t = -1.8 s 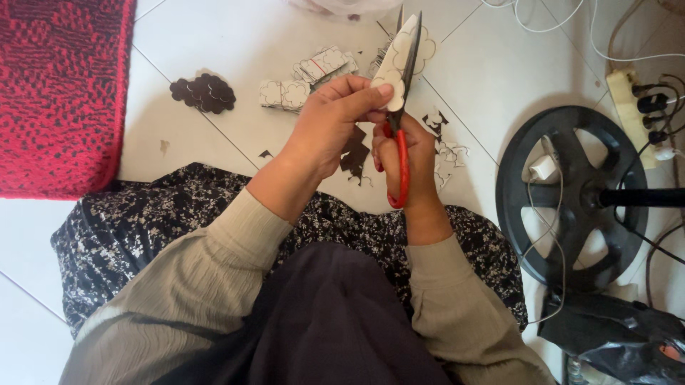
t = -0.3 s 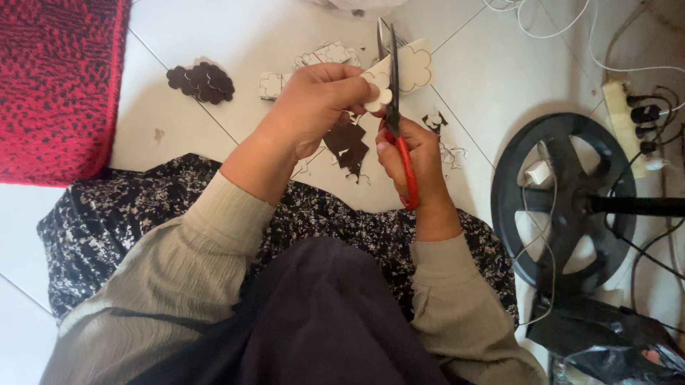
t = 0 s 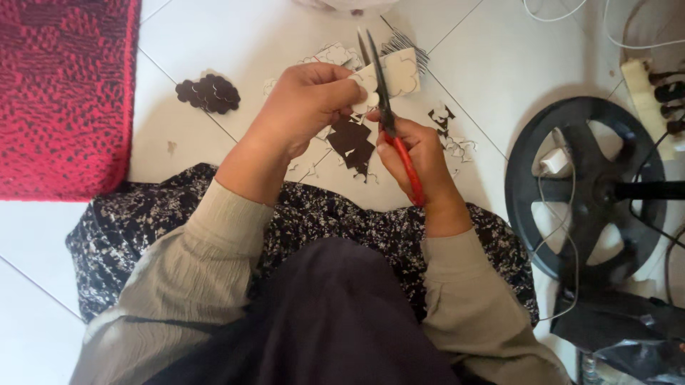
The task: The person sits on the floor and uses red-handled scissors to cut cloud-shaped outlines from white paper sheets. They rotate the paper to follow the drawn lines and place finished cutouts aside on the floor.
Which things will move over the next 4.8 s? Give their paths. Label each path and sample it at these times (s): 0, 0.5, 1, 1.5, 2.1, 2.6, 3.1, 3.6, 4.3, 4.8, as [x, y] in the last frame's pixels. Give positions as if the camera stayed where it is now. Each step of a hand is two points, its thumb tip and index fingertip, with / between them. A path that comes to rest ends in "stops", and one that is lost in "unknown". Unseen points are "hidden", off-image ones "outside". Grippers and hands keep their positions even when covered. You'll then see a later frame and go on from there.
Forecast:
red-handled scissors: [387, 120] [387, 133] [395, 147] [408, 129] [450, 143] [465, 155] [463, 162] [460, 162] [470, 164] [472, 173]
white paper sheet with cloud outlines: [394, 75] [394, 111] [405, 140] [437, 139] [594, 240] stops
cloud-shaped paper cutout: [363, 93] [362, 105] [370, 119] [384, 92] [440, 101] [453, 111] [442, 120] [444, 122] [464, 131] [465, 140]
left hand: [361, 90]/[362, 90] [357, 102]/[356, 107] [369, 118]/[364, 126] [389, 103]/[389, 96] [447, 108]/[448, 108] [459, 120]/[456, 124] [449, 130]/[444, 129] [458, 132]/[450, 126] [463, 139]/[456, 144] [465, 149]/[452, 150]
right hand: [379, 146]/[368, 119] [382, 162]/[368, 137] [390, 174]/[377, 151] [397, 159]/[387, 131] [427, 174]/[421, 138] [446, 189]/[435, 154] [450, 196]/[435, 163] [450, 196]/[437, 163] [453, 202]/[444, 162] [457, 209]/[446, 175]

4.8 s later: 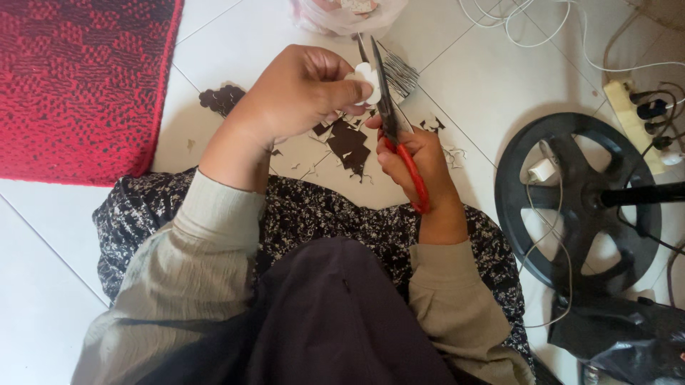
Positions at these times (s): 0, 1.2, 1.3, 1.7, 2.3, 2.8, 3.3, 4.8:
red-handled scissors: [389, 124] [392, 135] [393, 136] [403, 136] [413, 139] [418, 134] stops
cloud-shaped paper cutout: [365, 83] [397, 108] [406, 110] [431, 111] [465, 127] [476, 120] [474, 113] [428, 111]
left hand: [363, 89]/[359, 95] [371, 104]/[360, 109] [371, 105]/[362, 111] [382, 101]/[378, 103] [402, 112]/[394, 116] [411, 107]/[404, 108] [417, 104]/[408, 109] [400, 103]/[395, 103]
right hand: [379, 157]/[368, 127] [382, 171]/[372, 140] [383, 172]/[372, 143] [393, 172]/[381, 141] [405, 175]/[399, 177] [403, 168]/[401, 167] [407, 160]/[407, 157] [413, 163]/[403, 145]

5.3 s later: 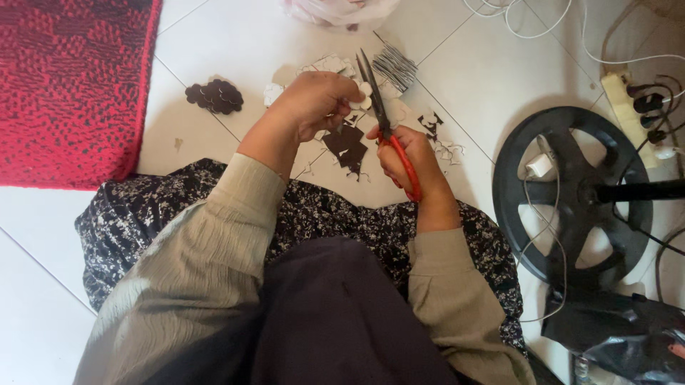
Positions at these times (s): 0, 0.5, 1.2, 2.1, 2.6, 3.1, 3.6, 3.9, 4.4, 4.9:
red-handled scissors: [383, 124] [390, 137] [402, 140] [428, 147] [412, 141] [415, 147] [424, 152] [426, 152] [427, 147] [436, 141]
white paper sheet with cloud outlines: [396, 110] [396, 110] [396, 110] [396, 110] [368, 105] [394, 93] [412, 111] [414, 112] [415, 111] [422, 102]
cloud-shaped paper cutout: [361, 95] [251, 94] [245, 110] [244, 123] stops
left hand: [359, 93]/[353, 98] [274, 86]/[268, 84] [241, 120]/[218, 91] [346, 166]/[363, 141] [355, 104]/[360, 100] [391, 107]/[382, 112] [406, 119]/[398, 118] [414, 119]/[393, 126] [417, 119]/[394, 120] [424, 110]/[401, 118]
right hand: [382, 149]/[371, 139] [382, 158]/[378, 149] [395, 160]/[391, 152] [418, 167]/[411, 155] [396, 161]/[395, 140] [393, 170]/[394, 139] [405, 175]/[399, 156] [408, 176]/[403, 154] [409, 170]/[404, 153] [416, 162]/[412, 140]

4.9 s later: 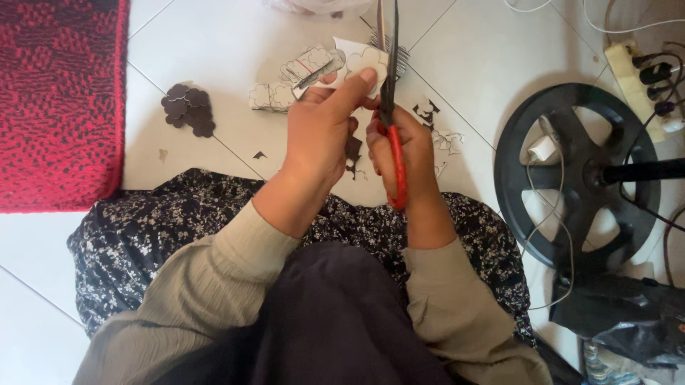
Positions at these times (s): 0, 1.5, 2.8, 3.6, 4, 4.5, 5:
red-handled scissors: [387, 109] [402, 106] [403, 110] [394, 110] [394, 107] [398, 100] [398, 98]
white paper sheet with cloud outlines: [356, 66] [353, 56] [360, 72] [364, 72] [365, 70] [372, 68] [376, 67]
left hand: [365, 76]/[349, 87] [361, 67]/[361, 64] [371, 80]/[371, 82] [369, 80]/[367, 85] [371, 77]/[363, 81] [381, 70]/[372, 80] [384, 69]/[380, 71]
right hand: [369, 132]/[364, 110] [396, 134]/[382, 108] [405, 149]/[380, 117] [386, 143]/[374, 127] [388, 139]/[379, 129] [386, 128]/[376, 116] [383, 121]/[376, 117]

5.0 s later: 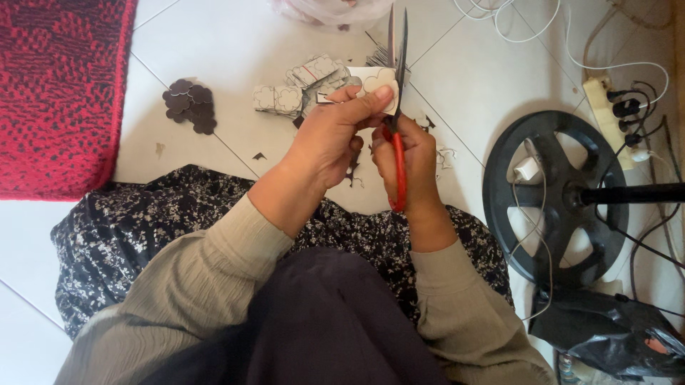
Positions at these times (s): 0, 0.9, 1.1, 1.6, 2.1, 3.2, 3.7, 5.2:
red-handled scissors: [393, 117] [392, 119] [393, 120] [388, 124] [392, 120] [371, 109] [371, 109] [383, 120]
white paper sheet with cloud outlines: [374, 87] [366, 82] [364, 82] [355, 84] [344, 77] [351, 51] [349, 49] [355, 63]
left hand: [382, 90]/[378, 91] [370, 89]/[370, 88] [369, 88]/[368, 89] [358, 94]/[350, 97] [353, 90]/[353, 83] [349, 64]/[353, 72] [349, 63]/[353, 71] [351, 77]/[348, 90]
right hand: [378, 137]/[371, 133] [381, 147]/[372, 123] [384, 150]/[372, 122] [383, 153]/[370, 132] [379, 144]/[371, 120] [354, 131]/[348, 109] [356, 131]/[349, 110] [382, 149]/[367, 125]

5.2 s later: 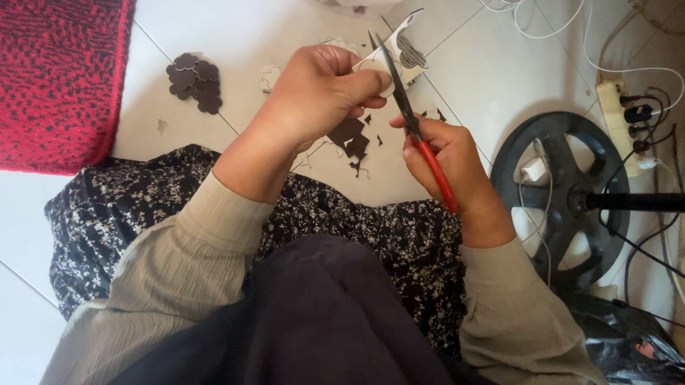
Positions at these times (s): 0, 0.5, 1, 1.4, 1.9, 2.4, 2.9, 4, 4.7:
red-handled scissors: [410, 121] [410, 116] [405, 113] [404, 108] [408, 102] [409, 106] [409, 110] [407, 114] [410, 107]
left hand: [384, 75]/[379, 87] [391, 82]/[391, 83] [386, 77]/[378, 85] [390, 73]/[377, 80] [400, 72]/[387, 86] [391, 74]/[390, 78] [385, 71]/[388, 77] [380, 71]/[381, 74] [388, 59]/[389, 66]
right hand: [407, 151]/[393, 125] [398, 148]/[392, 142] [393, 149]/[386, 137] [387, 138]/[380, 123] [391, 127]/[386, 125] [394, 134]/[389, 120] [396, 140]/[388, 108] [399, 143]/[388, 117] [394, 132]/[387, 107]

